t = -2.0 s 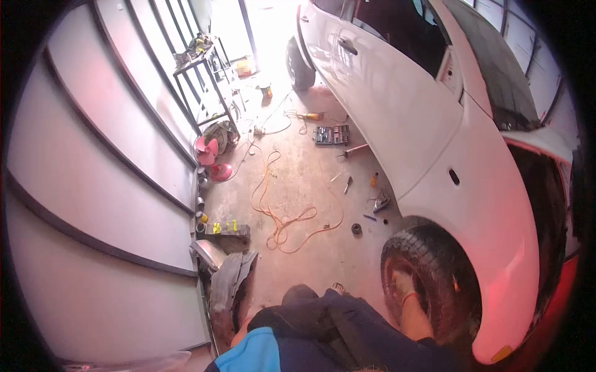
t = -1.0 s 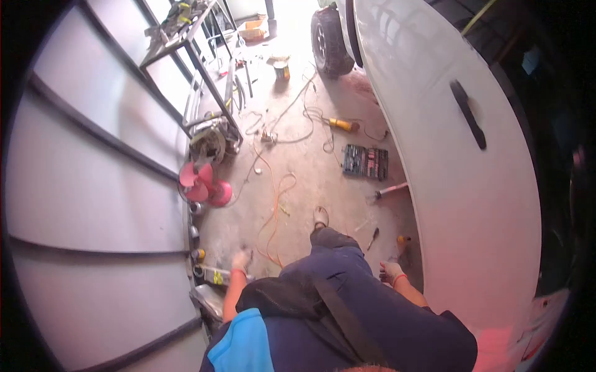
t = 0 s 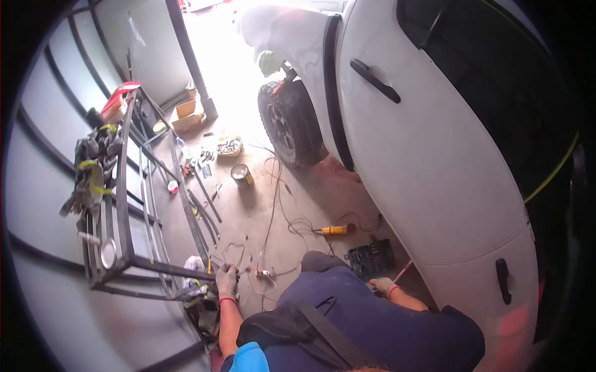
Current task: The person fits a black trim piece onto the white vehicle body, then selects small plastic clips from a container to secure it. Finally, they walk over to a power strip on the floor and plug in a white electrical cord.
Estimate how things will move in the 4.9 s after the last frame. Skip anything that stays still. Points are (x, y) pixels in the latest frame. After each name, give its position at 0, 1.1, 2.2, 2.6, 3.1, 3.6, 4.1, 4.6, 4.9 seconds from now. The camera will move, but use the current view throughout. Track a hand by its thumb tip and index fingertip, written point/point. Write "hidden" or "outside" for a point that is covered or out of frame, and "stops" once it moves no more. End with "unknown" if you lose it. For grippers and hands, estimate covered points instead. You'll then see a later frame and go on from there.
black plastic trim piece: (332, 95) (332, 95) (385, 72) (378, 70) (376, 85) (385, 75) (386, 65) stops
left hand: (234, 264)/(236, 265) (268, 81)/(269, 82) (314, 32)/(314, 25) (316, 45)/(319, 40) (317, 43)/(319, 37) (328, 39)/(332, 37) (331, 38)/(334, 32) (336, 33)/(340, 33) (336, 32)/(341, 33)
right hand: (368, 279)/(370, 282) (327, 62)/(337, 60) (335, 35)/(350, 29) (334, 35)/(350, 26) (333, 29)/(340, 21) stops

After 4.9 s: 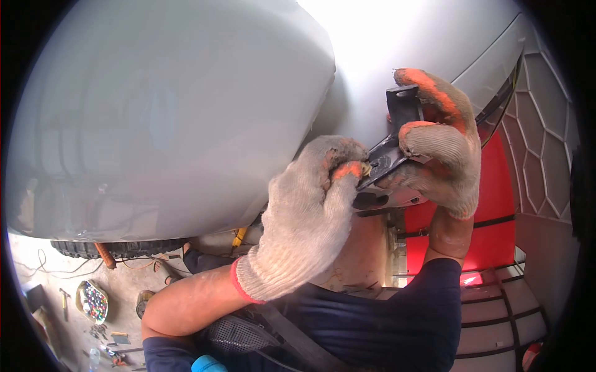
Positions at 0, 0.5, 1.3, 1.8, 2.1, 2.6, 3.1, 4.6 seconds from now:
left hand: (352, 166)/(351, 150) (351, 165)/(350, 149) (347, 181)/(353, 147) (342, 187)/(337, 140) (349, 182)/(351, 152) (348, 184)/(349, 161) (349, 186)/(344, 155) (367, 215)/(356, 148)

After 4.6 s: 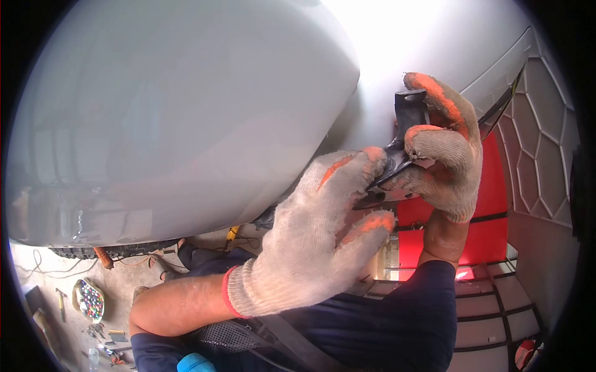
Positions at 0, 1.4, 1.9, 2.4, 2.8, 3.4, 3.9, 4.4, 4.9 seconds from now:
left hand: (377, 218)/(368, 153) (367, 217)/(363, 161) (369, 211)/(356, 164) (383, 210)/(366, 149) (375, 211)/(362, 162) (379, 223)/(359, 156) (375, 224)/(365, 165) (388, 225)/(378, 164) (376, 225)/(365, 163)

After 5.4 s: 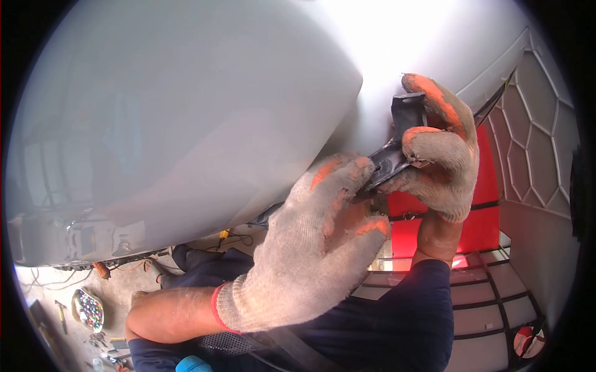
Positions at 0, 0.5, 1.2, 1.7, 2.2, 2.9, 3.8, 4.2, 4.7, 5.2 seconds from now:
black plastic trim piece: (380, 168) (385, 166) (380, 171) (400, 158) (401, 118) (393, 157) (387, 162) (389, 164) (374, 173) (381, 173)
small yellow plastic clip: hidden hidden (369, 171) hidden hidden hidden hidden hidden (386, 165) (377, 168)
left hand: (372, 225)/(359, 170) (379, 222)/(363, 163) (371, 213)/(351, 142) (354, 188)/(387, 123) (357, 196)/(425, 162) (351, 173)/(369, 138) (328, 177)/(344, 157) (338, 177)/(349, 156) (362, 234)/(361, 175) (370, 224)/(361, 175)
right hand: (382, 187)/(403, 143) (381, 187)/(405, 141) (382, 185)/(404, 140) (383, 169)/(403, 136) (387, 158)/(402, 133) (384, 173)/(406, 135) (377, 179)/(406, 135) (376, 189)/(407, 127) (440, 129)/(448, 99) (449, 123)/(430, 95)

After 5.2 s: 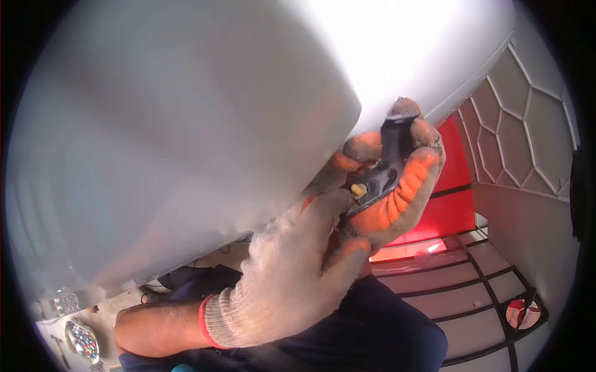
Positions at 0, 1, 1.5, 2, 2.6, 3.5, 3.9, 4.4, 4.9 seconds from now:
black plastic trim piece: (362, 194) (350, 194) (311, 210) (301, 200) (310, 186) (350, 200) (354, 203) (352, 204) (329, 201)
small yellow plastic clip: (359, 191) (356, 194) (319, 169) (313, 155) (316, 153) (348, 187) (349, 195) (347, 195) (331, 183)
left hand: (353, 244)/(340, 194) (329, 216)/(318, 192) (304, 251)/(286, 194) (284, 253)/(288, 197) (299, 247)/(284, 175) (341, 252)/(342, 204) (334, 236)/(338, 197) (335, 241)/(340, 201) (328, 247)/(321, 195)
right hand: (435, 143)/(413, 110) (412, 149)/(396, 112) (359, 157)/(367, 110) (352, 149)/(367, 114) (343, 148)/(356, 121) (396, 166)/(368, 136) (399, 174)/(362, 138) (374, 176)/(352, 145) (372, 157)/(338, 130)

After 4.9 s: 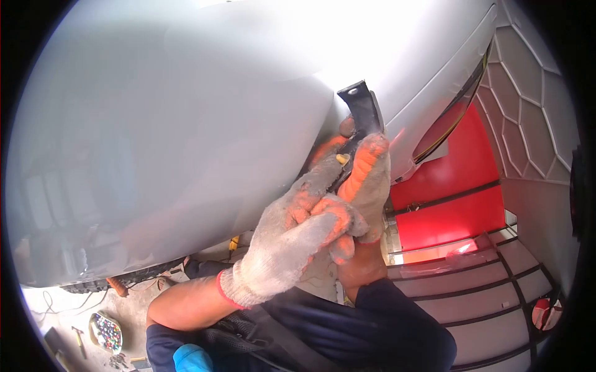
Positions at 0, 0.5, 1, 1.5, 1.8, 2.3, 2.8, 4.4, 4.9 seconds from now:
black plastic trim piece: (342, 175) (354, 173) (332, 176) (301, 189) (299, 192) (316, 192) (307, 182) (294, 198) (295, 196)
small yellow plastic clip: (342, 159) (350, 167) (332, 154) (332, 131) (324, 133) (328, 140) hidden hidden hidden
left hand: (338, 208)/(337, 173) (340, 215)/(346, 191) (325, 221)/(322, 180) (247, 280)/(246, 252) (246, 270)/(244, 242) (299, 209)/(339, 165) (336, 51)/(329, 44) (336, 56)/(335, 64) (350, 62)/(351, 62)
right hand: (373, 133)/(348, 118) (383, 149)/(353, 119) (369, 129)/(335, 115) (352, 101)/(347, 112) (340, 111)/(342, 116) (346, 110)/(352, 131) (325, 119)/(337, 119) (302, 170)/(319, 138) (311, 161)/(320, 133)

